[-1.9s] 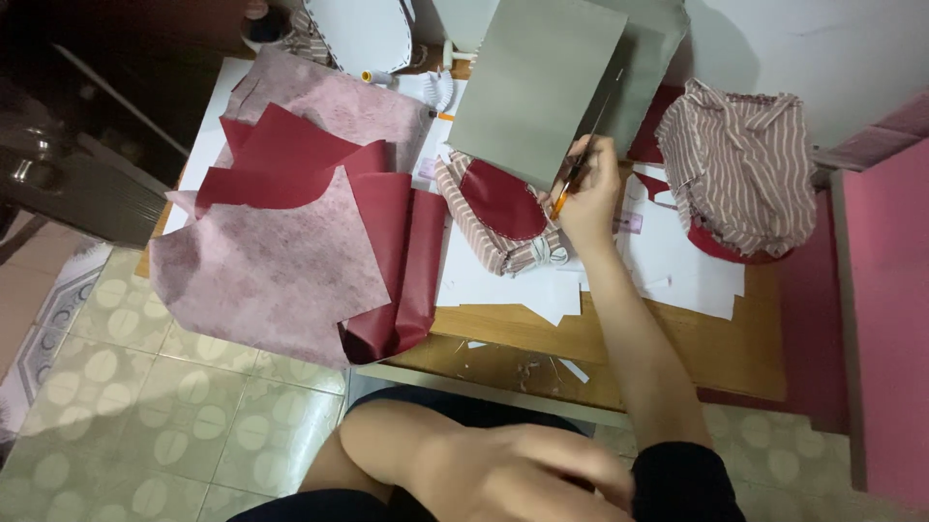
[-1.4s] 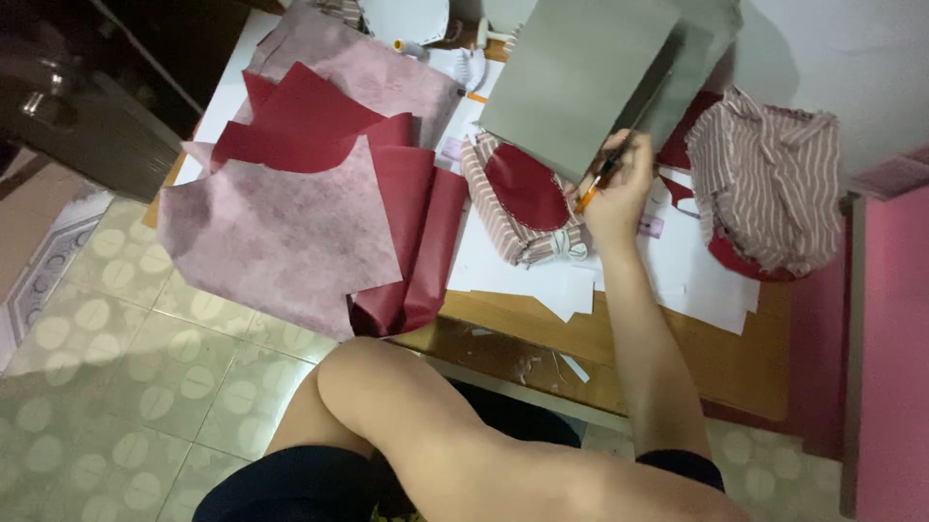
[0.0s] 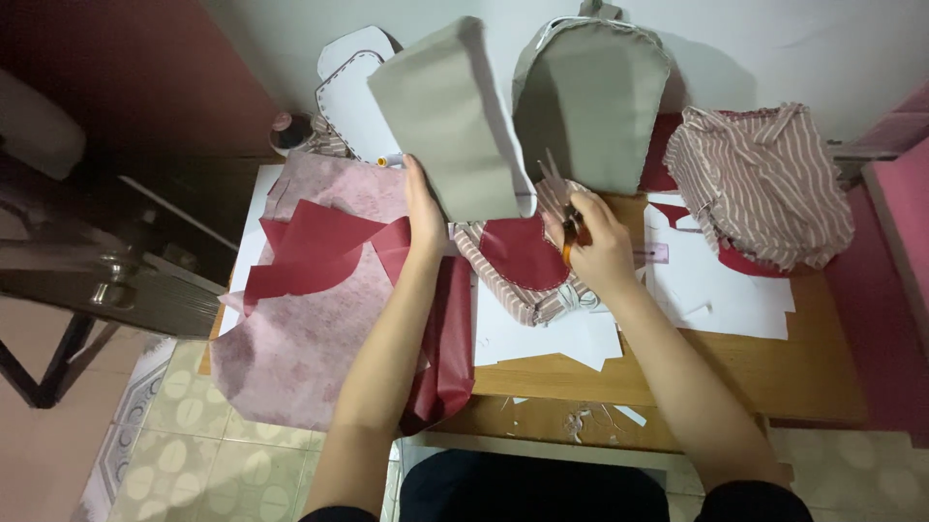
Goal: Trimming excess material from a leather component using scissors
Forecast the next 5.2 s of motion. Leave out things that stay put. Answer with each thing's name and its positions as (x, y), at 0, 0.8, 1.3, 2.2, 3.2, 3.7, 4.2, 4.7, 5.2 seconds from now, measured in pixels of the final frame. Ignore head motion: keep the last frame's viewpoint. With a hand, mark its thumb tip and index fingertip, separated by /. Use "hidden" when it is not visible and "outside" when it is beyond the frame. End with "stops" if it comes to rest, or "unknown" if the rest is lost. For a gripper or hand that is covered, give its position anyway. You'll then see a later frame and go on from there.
grey-green leather pouch with white lining: (453, 123) (405, 125) (410, 123) (407, 124) (412, 122) stops
orange-handled scissors: (566, 215) (541, 229) (543, 231) (544, 231) stops
left hand: (412, 146)/(418, 133) (388, 147)/(412, 151) (391, 155)/(415, 152) (388, 155)/(415, 153) (388, 152)/(409, 146) (392, 154)/(410, 150) (393, 152)/(413, 147) (393, 153)/(409, 146) (391, 151)/(402, 145)
right hand: (543, 217)/(564, 198) (548, 236)/(541, 216) (546, 234)/(536, 212) (561, 236)/(535, 213) (541, 231)/(538, 213) (542, 232)/(541, 215) (545, 232)/(533, 213) (530, 232)/(538, 212) (535, 231)/(549, 213)

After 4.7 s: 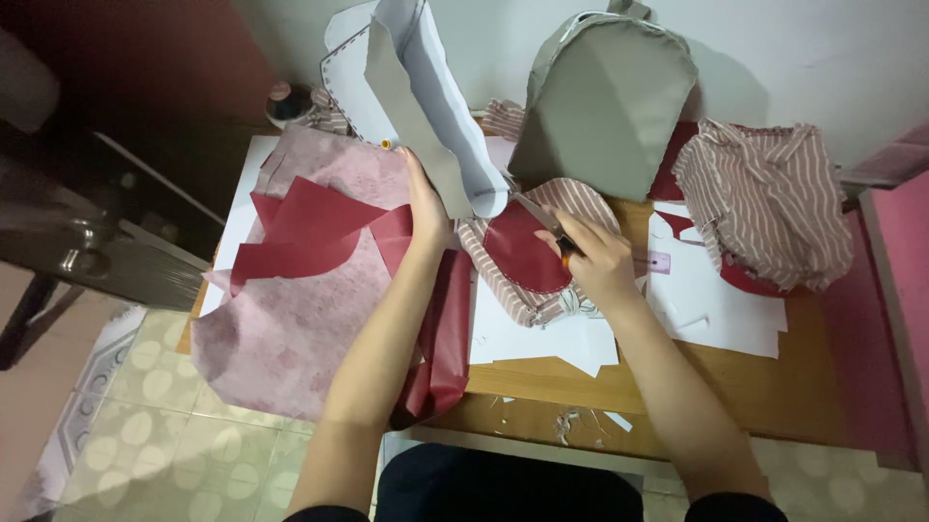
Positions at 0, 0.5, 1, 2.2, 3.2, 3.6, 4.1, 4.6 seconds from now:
grey-green leather pouch with white lining: (431, 113) (430, 109) (437, 112) (450, 114) (455, 118) (452, 118) stops
orange-handled scissors: (556, 229) (560, 231) (577, 226) (584, 227) (546, 218) stops
left hand: (403, 137)/(417, 131) (404, 136)/(412, 129) (401, 141)/(417, 127) (432, 137)/(418, 127) (431, 139)/(393, 128) (422, 144)/(393, 128) (408, 141)/(385, 130) (410, 139)/(393, 127)
right hand: (538, 233)/(550, 213) (544, 232)/(560, 215) (553, 220)/(574, 203) (555, 231)/(590, 207) (540, 235)/(552, 205) (541, 232)/(551, 204) (557, 230)/(554, 201) (561, 230)/(550, 207)

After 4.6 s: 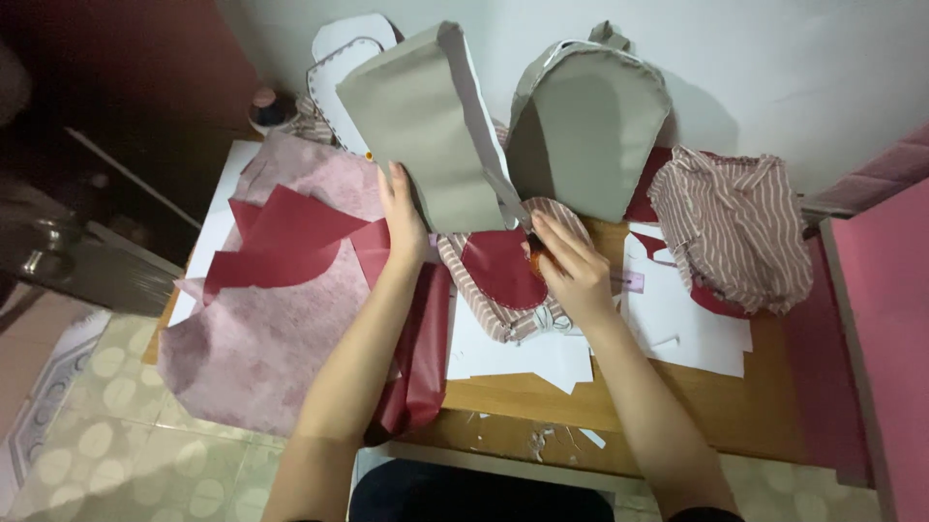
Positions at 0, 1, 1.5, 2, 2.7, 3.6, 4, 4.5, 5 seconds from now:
orange-handled scissors: (528, 232) (528, 237) (533, 238) (527, 241) (523, 241) (523, 245) stops
left hand: (396, 151)/(380, 139) (406, 153)/(389, 141) (409, 155)/(390, 141) (402, 154)/(387, 142) (410, 156)/(393, 139) (416, 164)/(406, 142) (406, 160)/(395, 141) (393, 158)/(380, 145) (398, 161)/(380, 143)
right hand: (542, 246)/(532, 223) (528, 248)/(529, 227) (532, 248)/(537, 226) (529, 253)/(527, 230) (525, 254)/(526, 232) (532, 255)/(524, 233) (531, 257)/(525, 233) (530, 262)/(520, 238) (528, 263)/(520, 239)

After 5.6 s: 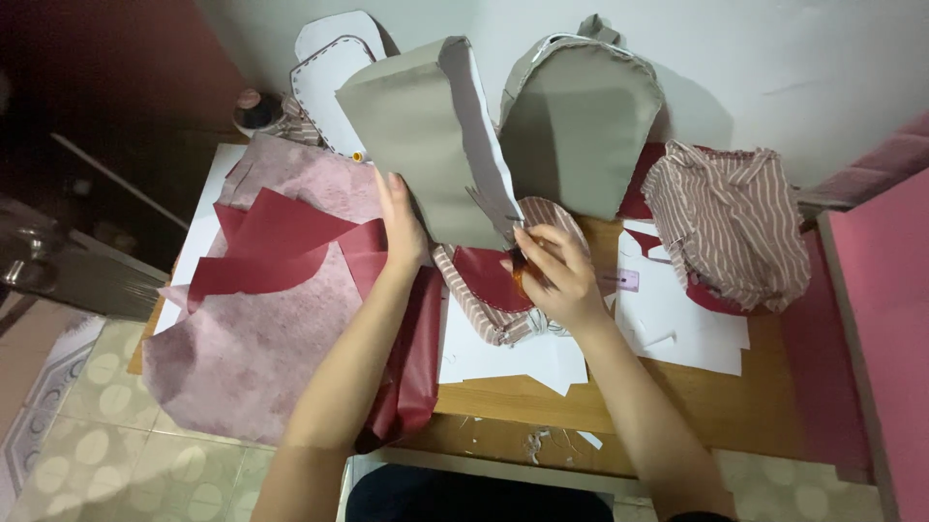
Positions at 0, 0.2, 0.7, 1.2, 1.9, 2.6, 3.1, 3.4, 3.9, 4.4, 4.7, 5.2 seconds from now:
grey-green leather pouch with white lining: (430, 142) (431, 140) (431, 134) (421, 127) (443, 144) (455, 156) (448, 151) (449, 152) (451, 154) (413, 132) (413, 132) (425, 135)
orange-handled scissors: (514, 249) (516, 247) (527, 240) (525, 235) (529, 231) (539, 232) (533, 233) (531, 235) (531, 228) (531, 233) (519, 233) (518, 242)
left hand: (393, 166)/(371, 146) (399, 164)/(370, 146) (400, 170)/(374, 157) (386, 155)/(372, 147) (406, 151)/(392, 140) (413, 171)/(401, 146) (408, 167)/(394, 145) (411, 164)/(394, 142) (409, 163)/(394, 142) (384, 158)/(384, 146) (382, 160)/(387, 146) (394, 157)/(401, 146)
right hand: (515, 255)/(515, 233) (519, 253)/(517, 231) (528, 249)/(528, 225) (518, 254)/(534, 220) (537, 248)/(535, 217) (544, 244)/(542, 210) (537, 251)/(536, 218) (536, 252)/(533, 218) (541, 244)/(536, 214) (517, 251)/(539, 215) (511, 260)/(526, 220) (511, 262)/(521, 221)

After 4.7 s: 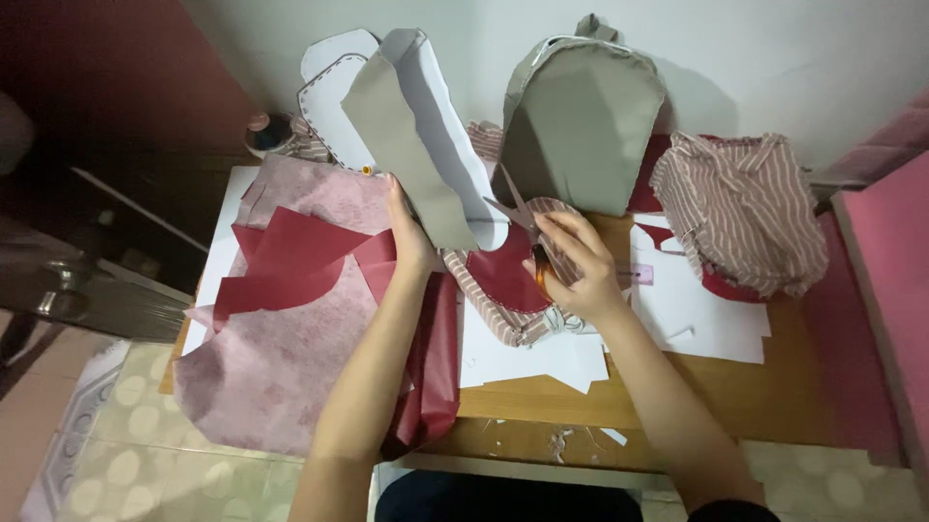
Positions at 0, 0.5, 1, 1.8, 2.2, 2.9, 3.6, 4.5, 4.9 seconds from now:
grey-green leather pouch with white lining: (421, 141) (432, 142) (423, 136) (418, 122) (426, 131) (414, 144) (425, 143) (444, 172) (452, 182)
orange-handled scissors: (531, 232) (531, 241) (537, 230) (681, 472) (583, 427) (556, 185) (572, 229) (576, 255) (573, 254)
left hand: (392, 170)/(396, 156) (404, 166)/(409, 155) (392, 157)/(419, 146) (386, 168)/(415, 135) (394, 170)/(413, 139) (380, 159)/(389, 149) (389, 175)/(382, 155) (397, 205)/(400, 192) (401, 211)/(399, 199)
right hand: (525, 260)/(538, 219) (525, 262)/(533, 220) (543, 246)/(544, 210) (662, 484)/(677, 448) (589, 452)/(575, 420) (554, 210)/(557, 170) (579, 256)/(578, 220) (586, 256)/(586, 232) (592, 253)/(583, 233)

